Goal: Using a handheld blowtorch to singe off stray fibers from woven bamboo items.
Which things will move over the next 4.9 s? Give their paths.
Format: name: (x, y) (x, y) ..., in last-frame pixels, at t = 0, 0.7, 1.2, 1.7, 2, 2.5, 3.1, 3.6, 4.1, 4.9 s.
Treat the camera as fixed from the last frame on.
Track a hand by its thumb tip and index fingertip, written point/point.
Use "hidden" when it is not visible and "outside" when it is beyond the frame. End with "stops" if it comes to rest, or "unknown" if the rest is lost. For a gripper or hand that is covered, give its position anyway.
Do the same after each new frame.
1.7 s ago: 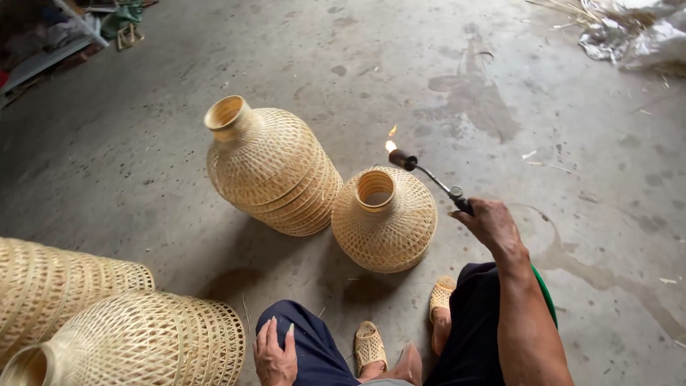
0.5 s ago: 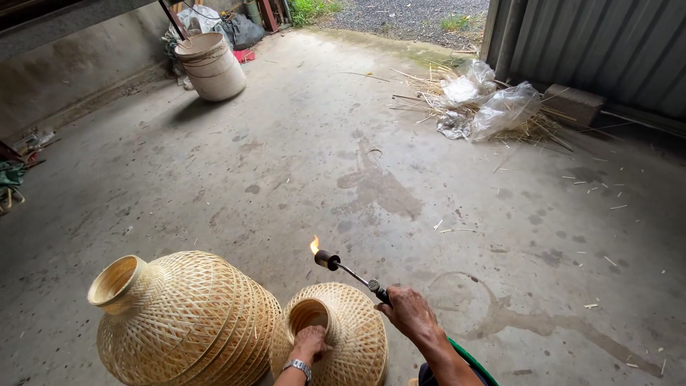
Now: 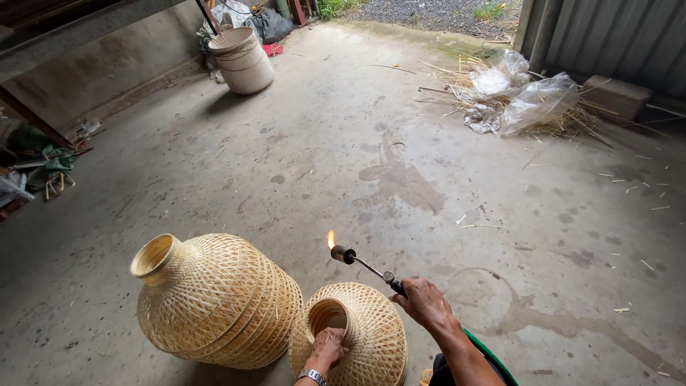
handheld gas blowtorch with green hose: (376, 272) (377, 275) (378, 279) (373, 282) (375, 284) (376, 284) (382, 282) (390, 279) (397, 274) (384, 257)
woven bamboo lampshade: (352, 332) (351, 334) (353, 335) (357, 334) (359, 338) (360, 336) (359, 342) (354, 358) (346, 353) (355, 351)
left hand: (348, 347)/(339, 337) (347, 352)/(336, 342) (345, 350)/(340, 340) (330, 363)/(332, 362) (325, 353)/(328, 348) (336, 351)/(336, 341) (333, 356)/(329, 345) (339, 358)/(333, 349) (321, 328)/(322, 326) (353, 312)/(347, 333)
right hand: (392, 299)/(405, 295) (392, 303)/(406, 299) (391, 307)/(404, 302) (387, 311)/(401, 308) (389, 312)/(403, 308) (390, 312)/(404, 309) (392, 308)/(405, 309) (400, 306)/(412, 303) (411, 292)/(423, 290) (397, 286)/(410, 285)

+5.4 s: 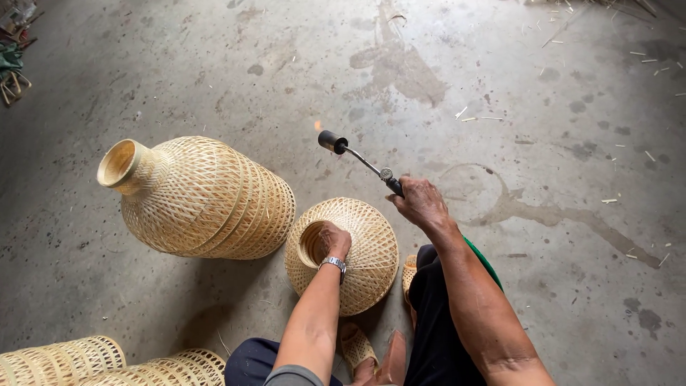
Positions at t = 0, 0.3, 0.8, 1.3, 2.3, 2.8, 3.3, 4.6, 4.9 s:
handheld gas blowtorch with green hose: (372, 168) (371, 171) (372, 170) (375, 176) (332, 247) (361, 266) (356, 220) (362, 221) (390, 227)
woven bamboo lampshade: (345, 252) (346, 256) (343, 263) (346, 266) (331, 266) (331, 266) (331, 266) (334, 265) (340, 261)
left hand: (341, 231)/(320, 224) (336, 237)/(328, 236) (329, 248)/(325, 252) (338, 244)/(329, 234) (306, 319)/(308, 314) (305, 315)/(306, 310) (305, 314)/(307, 309) (344, 264)/(335, 245) (334, 258)/(337, 256)
right hand: (388, 196)/(402, 195) (386, 201)/(398, 199) (387, 201)/(398, 197) (391, 208)/(404, 203) (354, 265)/(373, 258) (387, 284)/(409, 276) (372, 238)/(395, 232) (382, 240)/(401, 232) (411, 252)/(429, 245)

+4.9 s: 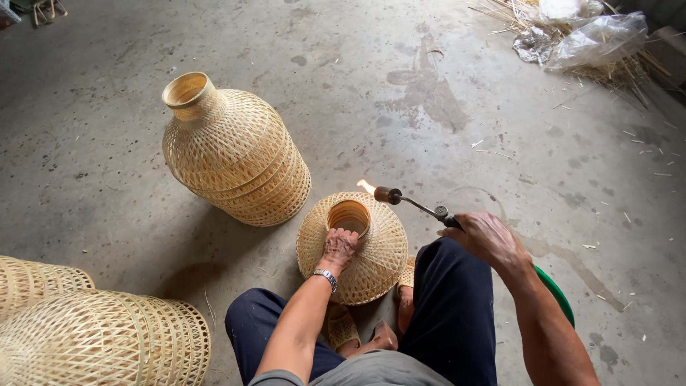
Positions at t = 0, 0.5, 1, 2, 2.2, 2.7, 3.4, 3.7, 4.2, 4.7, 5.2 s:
handheld gas blowtorch with green hose: (427, 210) (453, 225) (387, 259) (402, 257) (413, 244) (391, 250) (350, 276) (341, 283) (378, 250) (331, 254) (356, 224)
woven bamboo lampshade: (353, 246) (307, 187) (276, 152) (238, 182) (233, 181) (219, 188) (201, 184) (205, 184) (197, 191) (184, 197) (163, 193)
left hand: (350, 241)/(352, 240) (309, 238)/(279, 204) (228, 203)/(237, 185) (194, 238)/(190, 228) (173, 242)/(172, 229) (156, 253)/(155, 240) (131, 263)/(144, 244) (154, 258)/(155, 236) (125, 271)/(137, 255) (146, 270)/(141, 252) (134, 279)/(129, 266)
right hand: (442, 234)/(458, 233) (483, 265)/(477, 264) (420, 293)/(419, 279) (432, 288)/(430, 275) (432, 285)/(430, 270) (412, 290)/(414, 277) (386, 309)/(387, 292) (378, 315)/(380, 298) (404, 284)/(404, 270) (367, 291)/(371, 270) (385, 259)/(390, 251)

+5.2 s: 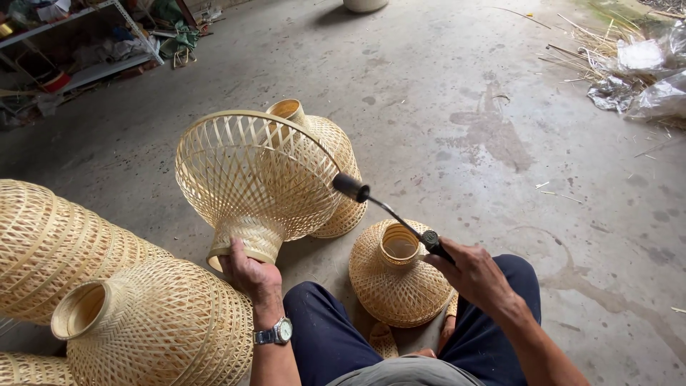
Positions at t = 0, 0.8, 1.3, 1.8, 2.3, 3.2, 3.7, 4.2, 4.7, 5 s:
handheld gas blowtorch with green hose: (406, 225) (379, 247) (386, 251) (376, 251) (382, 262) (376, 262) (381, 242) (365, 251) (384, 245) (398, 236)
woven bamboo lampshade: (257, 182) (258, 184) (255, 183) (262, 183) (264, 185) (260, 190) (260, 192) (264, 196) (268, 195) (281, 199)
left hand: (231, 239)/(226, 233) (237, 235)/(226, 225) (218, 238)/(220, 227) (234, 232)/(227, 217) (224, 240)/(229, 228) (229, 240)/(225, 232) (241, 240)/(233, 231) (235, 255)/(231, 240) (287, 254)/(274, 241) (277, 259)/(280, 238)
right hand: (429, 258)/(435, 254) (406, 280)/(409, 269) (409, 291)/(418, 283) (404, 290)/(406, 273) (414, 292)/(416, 283) (413, 288)/(420, 286) (409, 281)/(409, 273) (395, 288)/(403, 282) (423, 279)/(428, 275) (440, 263)/(447, 266)

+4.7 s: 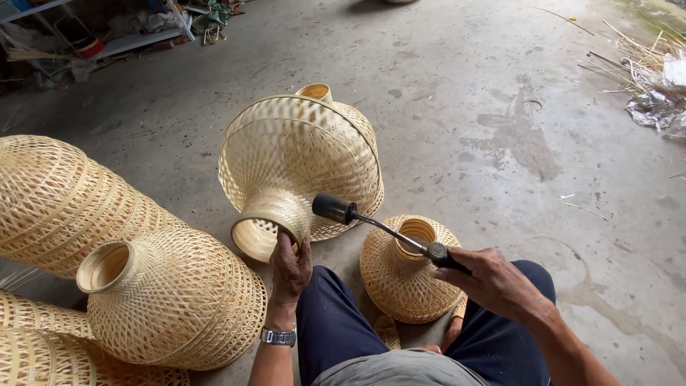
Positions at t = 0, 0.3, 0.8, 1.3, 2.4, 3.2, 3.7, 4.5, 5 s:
handheld gas blowtorch with green hose: (403, 238) (419, 231) (450, 193) (492, 203) (456, 239) (428, 251) (432, 248) (435, 230) (414, 243)
woven bamboo lampshade: (294, 176) (306, 181) (323, 168) (292, 143) (307, 173) (309, 175) (305, 175) (296, 169) (292, 171)
left hand: (306, 236)/(295, 222) (296, 239)/(301, 219) (310, 252)/(319, 231) (287, 236)/(286, 216) (258, 205)/(258, 196) (259, 209)/(262, 202) (250, 211)/(256, 201) (249, 213)/(250, 202) (246, 212)/(251, 200)
right hand: (439, 276)/(444, 272) (458, 262)/(465, 265) (486, 223)/(492, 221) (533, 249)/(529, 239) (472, 282)/(472, 278) (450, 290)/(455, 288) (454, 284)/(458, 285) (450, 273)/(453, 273) (439, 280)/(447, 281)

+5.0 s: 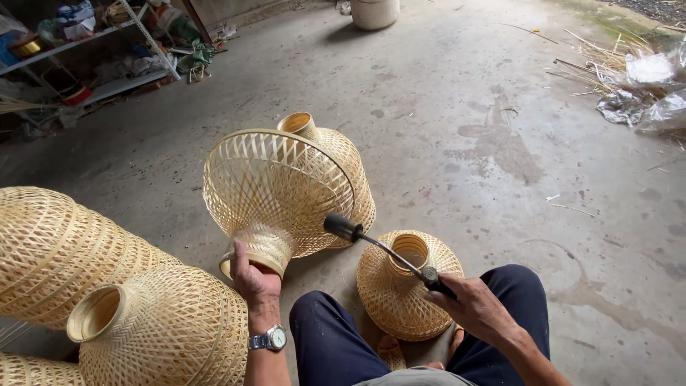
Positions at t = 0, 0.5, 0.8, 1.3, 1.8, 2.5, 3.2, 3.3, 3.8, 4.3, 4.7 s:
handheld gas blowtorch with green hose: (401, 259) (399, 254) (408, 253) (406, 250) (410, 240) (397, 256) (393, 262) (411, 250) (399, 265) (415, 253) (413, 251)
woven bamboo lampshade: (275, 199) (273, 201) (277, 198) (271, 204) (271, 204) (266, 202) (269, 205) (269, 206) (269, 206) (271, 201) (262, 194)
left hand: (232, 245)/(237, 232) (250, 248)/(244, 237) (226, 250)/(234, 236) (237, 252)/(233, 241) (234, 253)/(233, 240) (227, 257)/(229, 243) (241, 256)/(234, 242) (224, 259)/(230, 242) (246, 249)/(244, 237) (221, 259)/(228, 244) (249, 244)/(242, 233)
right hand: (429, 294)/(437, 294) (426, 290)/(433, 289) (434, 287)/(441, 286) (432, 282)/(440, 284) (429, 283)/(432, 277) (424, 296)/(423, 292) (421, 298)/(431, 295) (431, 290)/(438, 287) (428, 297)/(434, 294) (438, 295)/(440, 293) (436, 290)/(443, 289)

